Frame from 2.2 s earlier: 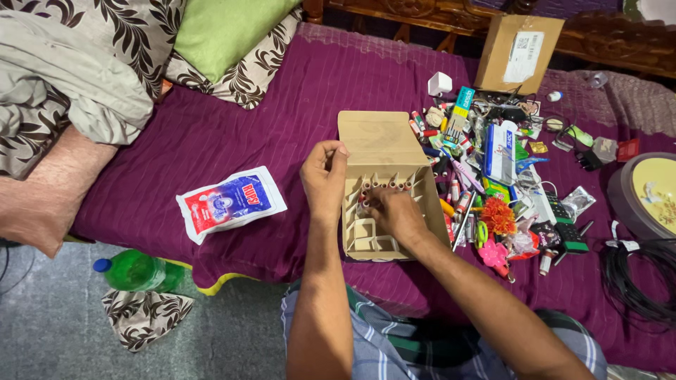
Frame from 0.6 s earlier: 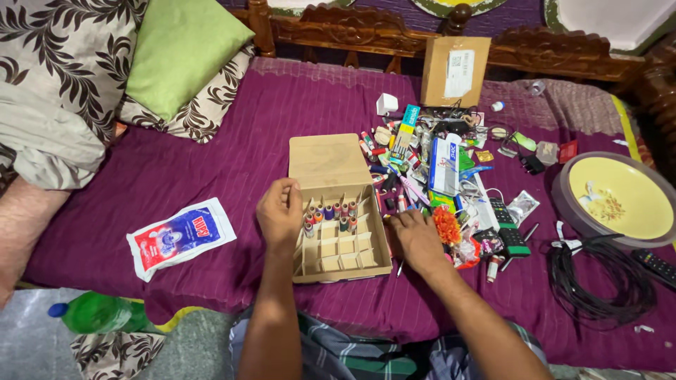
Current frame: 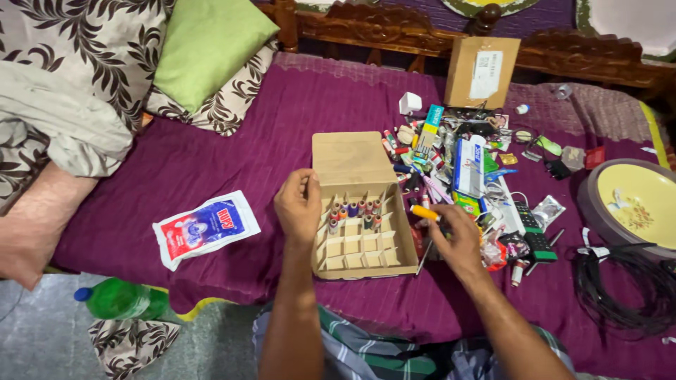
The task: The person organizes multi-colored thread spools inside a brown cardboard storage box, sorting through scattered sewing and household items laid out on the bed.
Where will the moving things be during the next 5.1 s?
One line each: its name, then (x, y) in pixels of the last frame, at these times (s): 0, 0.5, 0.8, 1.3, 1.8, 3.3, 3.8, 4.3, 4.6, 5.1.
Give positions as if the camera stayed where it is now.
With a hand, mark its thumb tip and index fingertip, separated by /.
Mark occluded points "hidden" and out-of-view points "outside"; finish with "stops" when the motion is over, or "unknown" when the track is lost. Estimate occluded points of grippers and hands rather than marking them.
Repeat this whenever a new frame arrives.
yellow thread spool: (425, 212) (361, 229) (348, 226) (343, 229) (343, 230) (349, 222) stops
left hand: (313, 174)/(311, 173) (309, 171)/(309, 170) (309, 171)/(310, 170) (311, 172)/(310, 170) (312, 173)/(313, 170) (344, 201)/(347, 197) (339, 198)/(343, 193) (358, 205)/(355, 201) (368, 217)/(373, 206) (373, 211)/(381, 204)
right hand: (431, 224)/(433, 209) (369, 235)/(370, 220) (356, 231)/(354, 218) (350, 230)/(350, 219) (353, 226)/(352, 215) (432, 234)/(431, 223) stops

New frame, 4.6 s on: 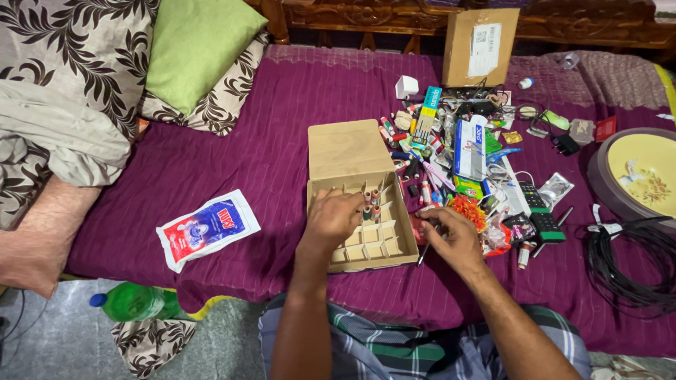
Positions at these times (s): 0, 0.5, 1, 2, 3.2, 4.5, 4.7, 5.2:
left hand: (360, 212)/(364, 199) (364, 206)/(370, 197) (340, 194)/(343, 188) (341, 184)/(338, 179) (355, 204)/(356, 196) (346, 196)/(345, 191) stops
right hand: (426, 225)/(425, 214) (424, 225)/(424, 214) (424, 225)/(423, 214) (423, 226)/(423, 215) (421, 226)/(420, 216) (450, 219)/(451, 196) (427, 219)/(422, 202) (426, 218)/(425, 207)

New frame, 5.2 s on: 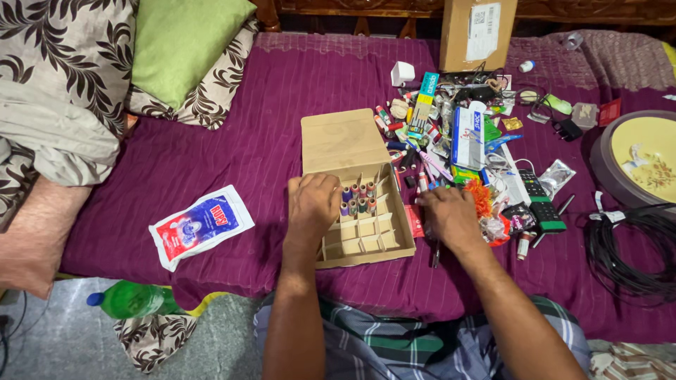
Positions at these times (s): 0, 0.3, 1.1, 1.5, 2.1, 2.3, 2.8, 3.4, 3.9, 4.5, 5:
white thread spool with green label: (428, 194) (429, 192) (382, 204) (365, 215) (369, 218) (371, 219) stops
white thread spool with red ends: (424, 182) (424, 182) (424, 182) (424, 182) (424, 182) (424, 182) (424, 182) (425, 181) (421, 195) (397, 216) (381, 210)
left hand: (341, 187)/(338, 184) (342, 185)/(340, 184) (373, 208)/(368, 198) (370, 218)/(372, 207) (372, 219)/(381, 212) (373, 218)/(377, 215) (375, 203)/(367, 194) (371, 200)/(363, 195) (380, 203)/(377, 192) (393, 222)/(394, 208) (374, 213)/(375, 202)
right hand: (425, 208)/(423, 196) (429, 201)/(430, 185) (416, 221)/(418, 203) (417, 219)/(416, 203) (426, 203)/(422, 188) (423, 202)/(420, 183) (421, 211)/(417, 183) (429, 198)/(426, 188) (427, 207)/(429, 190) (406, 227)/(404, 210) (404, 227)/(407, 204)

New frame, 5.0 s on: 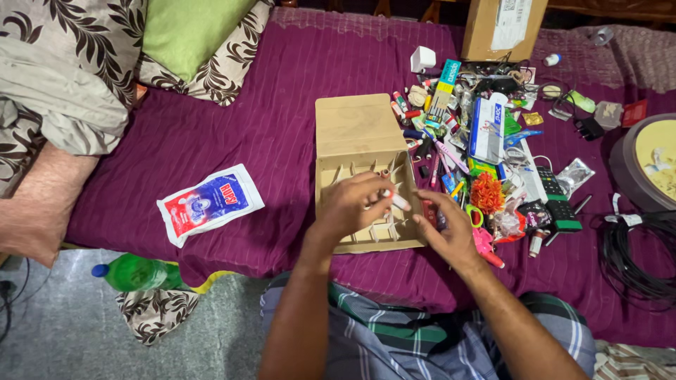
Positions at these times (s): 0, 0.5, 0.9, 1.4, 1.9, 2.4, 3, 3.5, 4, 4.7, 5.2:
white thread spool with red ends: (398, 199) (377, 202) (373, 207) (374, 208) stops
black thread spool: hidden hidden hidden hidden hidden (426, 149) (426, 149) (426, 149) (414, 173) (391, 214) (388, 216)
left hand: (389, 201)/(391, 190) (381, 206)/(380, 191) (385, 211)/(382, 194) (382, 211)/(387, 193) (379, 202)/(384, 195) (367, 168)/(358, 156) (364, 169)/(354, 158) (368, 172)/(360, 163) stops
right hand: (417, 218)/(422, 194) (431, 204)/(435, 185) (426, 207)/(429, 188) (425, 206)/(427, 188) (437, 198)/(439, 181) (465, 171)/(467, 150) (449, 174)/(450, 163) (467, 161)/(470, 139) (440, 157)/(429, 148) (405, 217)/(403, 200) (393, 223)/(397, 211)

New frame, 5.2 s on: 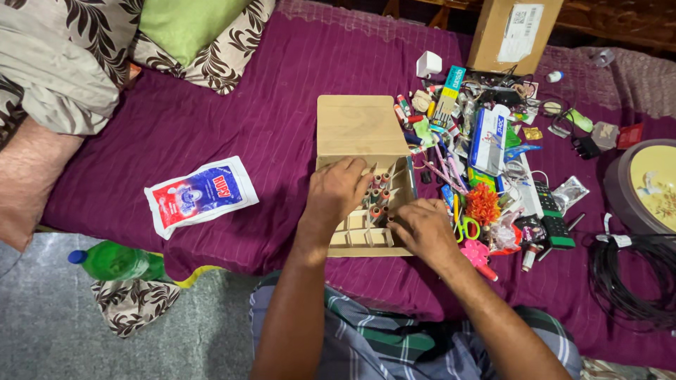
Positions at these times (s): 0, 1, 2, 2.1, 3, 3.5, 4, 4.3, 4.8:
red thread spool: hidden hidden hidden hidden (425, 197) (387, 204) (381, 209) (374, 213) (379, 214)
navy blue thread spool: hidden hidden hidden hidden (452, 194) (439, 209) stops
left hand: (372, 176)/(362, 168) (367, 171)/(358, 162) (363, 162)/(354, 157) (363, 162)/(354, 157) (403, 204)/(403, 178) (383, 206)/(384, 195) (372, 209)/(374, 198) (369, 211)/(365, 198) (374, 210)/(378, 198)
right hand: (391, 228)/(396, 216) (451, 168)/(450, 158) (424, 145)/(412, 128) (424, 145)/(412, 127) (438, 197)/(433, 187) (425, 213)/(420, 203) stops

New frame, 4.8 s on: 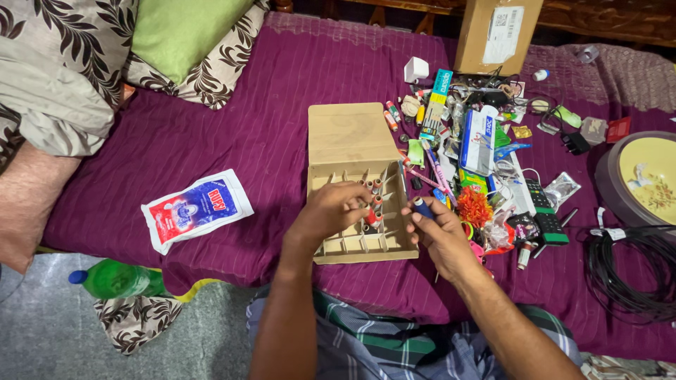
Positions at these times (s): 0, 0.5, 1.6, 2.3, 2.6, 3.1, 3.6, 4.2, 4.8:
red thread spool: (371, 216) (352, 218) (358, 221) stops
navy blue thread spool: (424, 209) (424, 209) (412, 216) (362, 213) (348, 215) stops
left hand: (366, 213)/(369, 200) (353, 212)/(359, 199) (360, 212)/(361, 198) (352, 215)/(356, 203) (347, 220)/(348, 206) (351, 219)/(355, 206) (351, 217)/(358, 201) (352, 214)/(342, 198) (350, 206)/(340, 190)
right hand: (416, 216)/(411, 205) (416, 216)/(411, 207) (403, 223)/(397, 210) (377, 233)/(378, 203) (375, 240)/(374, 226) (387, 238)/(384, 227) (383, 233)/(385, 225) (391, 233)/(398, 219) (387, 250)/(387, 234)

